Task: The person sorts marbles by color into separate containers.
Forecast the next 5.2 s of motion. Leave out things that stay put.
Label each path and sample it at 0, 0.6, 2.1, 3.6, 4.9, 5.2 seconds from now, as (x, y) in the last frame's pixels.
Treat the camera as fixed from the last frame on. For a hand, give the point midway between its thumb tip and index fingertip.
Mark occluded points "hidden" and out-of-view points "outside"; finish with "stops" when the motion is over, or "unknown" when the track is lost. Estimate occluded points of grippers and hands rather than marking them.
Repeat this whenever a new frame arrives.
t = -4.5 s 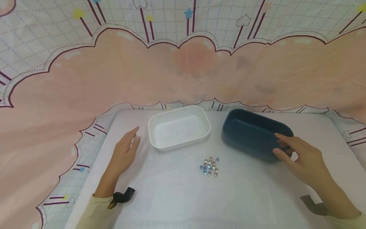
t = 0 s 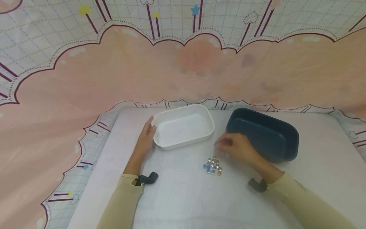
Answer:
blue glass marble: (216, 144) (212, 135) (197, 114) (193, 114) hidden (159, 129)
right hand: (212, 146) (208, 137) (194, 115) (190, 115) (192, 120) (192, 125)

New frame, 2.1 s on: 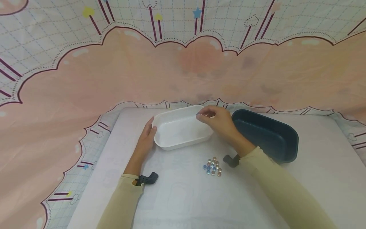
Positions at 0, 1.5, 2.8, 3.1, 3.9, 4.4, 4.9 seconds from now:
blue glass marble: (198, 115) (194, 115) hidden (162, 130) stops
right hand: (194, 116) (190, 116) (193, 121) (193, 126) (196, 149) (198, 159) (199, 163)

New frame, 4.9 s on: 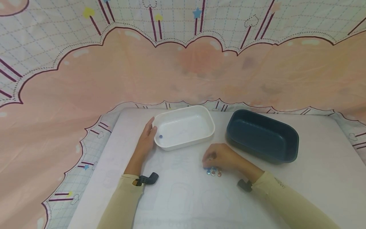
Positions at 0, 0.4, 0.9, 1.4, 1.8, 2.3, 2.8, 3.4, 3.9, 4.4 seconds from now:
blue glass marble: (205, 167) (205, 168) (205, 168) (205, 168) (205, 167) (204, 163) (202, 159) (201, 150) (199, 140) (197, 131)
right hand: (199, 163) (199, 165) (200, 167) (200, 167) (200, 165) (199, 160) (199, 156) (196, 149) (194, 140) (194, 130)

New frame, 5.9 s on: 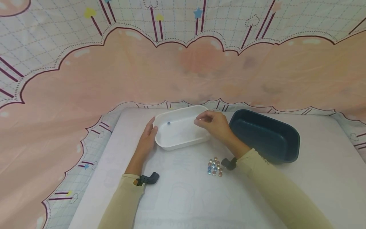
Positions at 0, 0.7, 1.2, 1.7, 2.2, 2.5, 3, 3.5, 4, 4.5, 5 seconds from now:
blue glass marble: (196, 121) (194, 130) (192, 136) (192, 136) (192, 136) (192, 136) (192, 136) (192, 136) hidden hidden hidden

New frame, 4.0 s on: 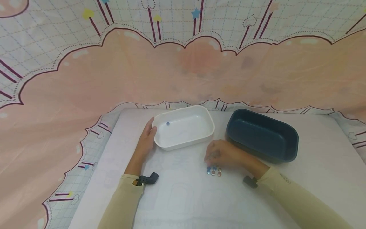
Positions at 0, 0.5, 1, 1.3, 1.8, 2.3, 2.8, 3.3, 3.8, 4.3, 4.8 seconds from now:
blue glass marble: (208, 168) (208, 168) (208, 168) (208, 169) (208, 169) (208, 168) (208, 166) (208, 163) (207, 159) (206, 152) (204, 145)
right hand: (202, 162) (204, 167) (204, 168) (203, 169) (204, 169) (203, 168) (204, 165) (202, 159) (202, 155) (202, 149) (201, 144)

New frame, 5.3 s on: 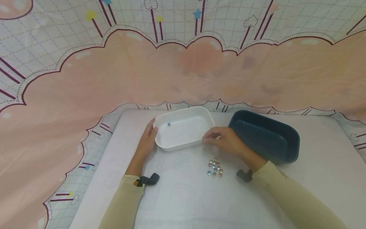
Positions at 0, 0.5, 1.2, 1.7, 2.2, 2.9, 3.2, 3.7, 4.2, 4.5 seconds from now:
blue glass marble: (204, 140) (201, 132) (202, 121) (202, 121) (202, 120) (202, 136) (202, 136) (202, 136) (202, 136) hidden
right hand: (199, 140) (197, 132) (198, 121) (197, 120) (197, 120) (200, 121) (202, 124) (203, 134) (205, 146) (206, 153)

